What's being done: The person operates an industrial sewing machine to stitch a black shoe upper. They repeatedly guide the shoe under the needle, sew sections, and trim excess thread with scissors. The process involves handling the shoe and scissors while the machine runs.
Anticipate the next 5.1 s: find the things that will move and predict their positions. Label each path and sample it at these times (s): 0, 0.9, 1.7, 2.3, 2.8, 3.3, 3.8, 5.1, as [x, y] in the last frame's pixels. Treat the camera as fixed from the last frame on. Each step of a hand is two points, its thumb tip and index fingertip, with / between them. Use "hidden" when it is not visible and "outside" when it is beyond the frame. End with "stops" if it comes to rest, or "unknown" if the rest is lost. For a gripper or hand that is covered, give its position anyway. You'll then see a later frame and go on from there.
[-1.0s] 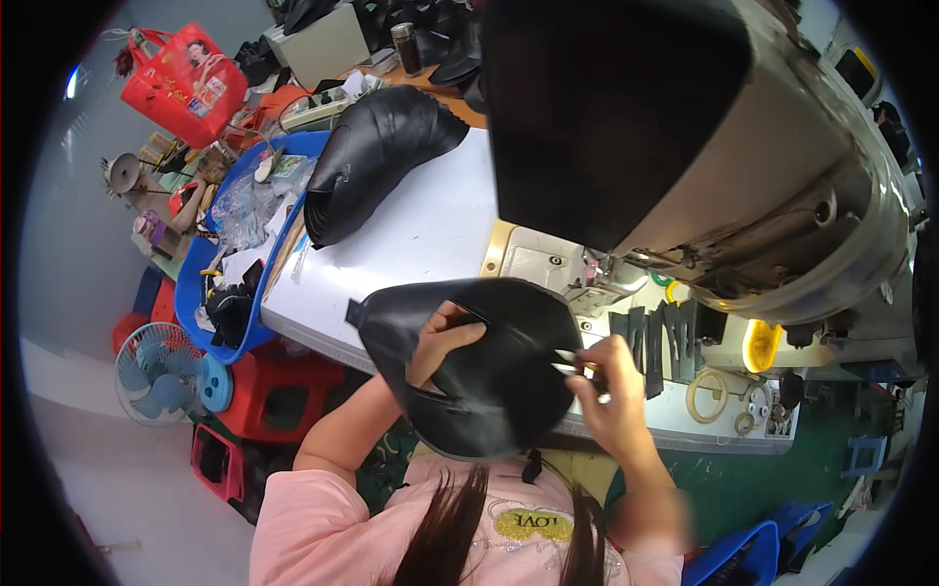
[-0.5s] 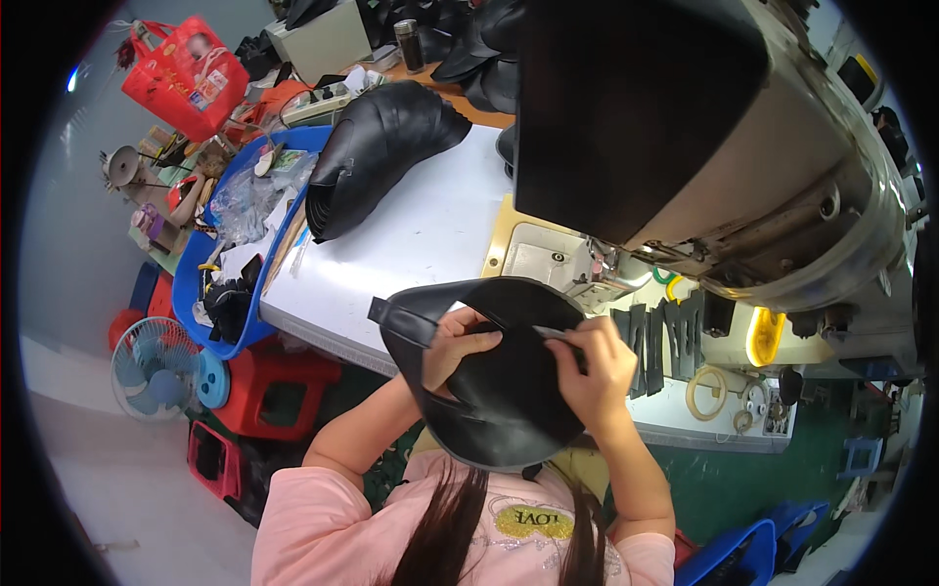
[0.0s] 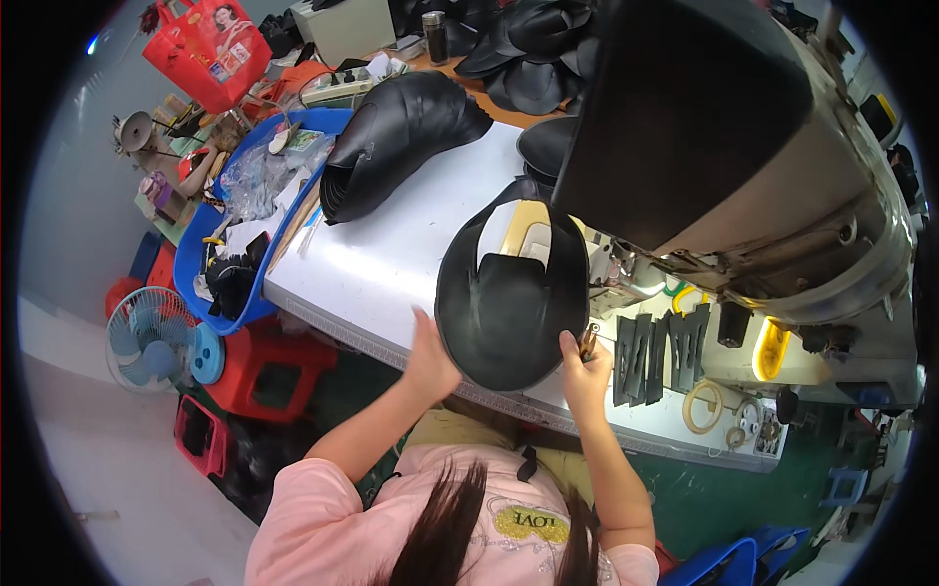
black shoe upper: [511, 305] [570, 168] hidden hidden hidden hidden hidden hidden
small thread scissors: [588, 341] [587, 398] [642, 389] [639, 388] [633, 388] [624, 388] [617, 384] [648, 323]
black shoe upper: [399, 135] [399, 135] [380, 144] [316, 173] [477, 283] [558, 328] [555, 330] [569, 305]
black strap strip: hidden hidden [622, 360] [623, 355] [645, 384] [568, 390] [558, 400] [565, 315]
left hand: [454, 309]/[475, 296] [550, 129]/[543, 127] [319, 168]/[321, 171] [294, 220]/[304, 201] [429, 293]/[442, 277] [576, 368]/[566, 391] [580, 378]/[583, 376] [571, 330]/[569, 317]
right hand: [563, 333]/[571, 359] [590, 387]/[591, 387] [624, 380]/[643, 385] [620, 386]/[637, 386] [670, 399]/[676, 397] [600, 374]/[605, 376] [596, 373]/[604, 374] [591, 342]/[601, 312]

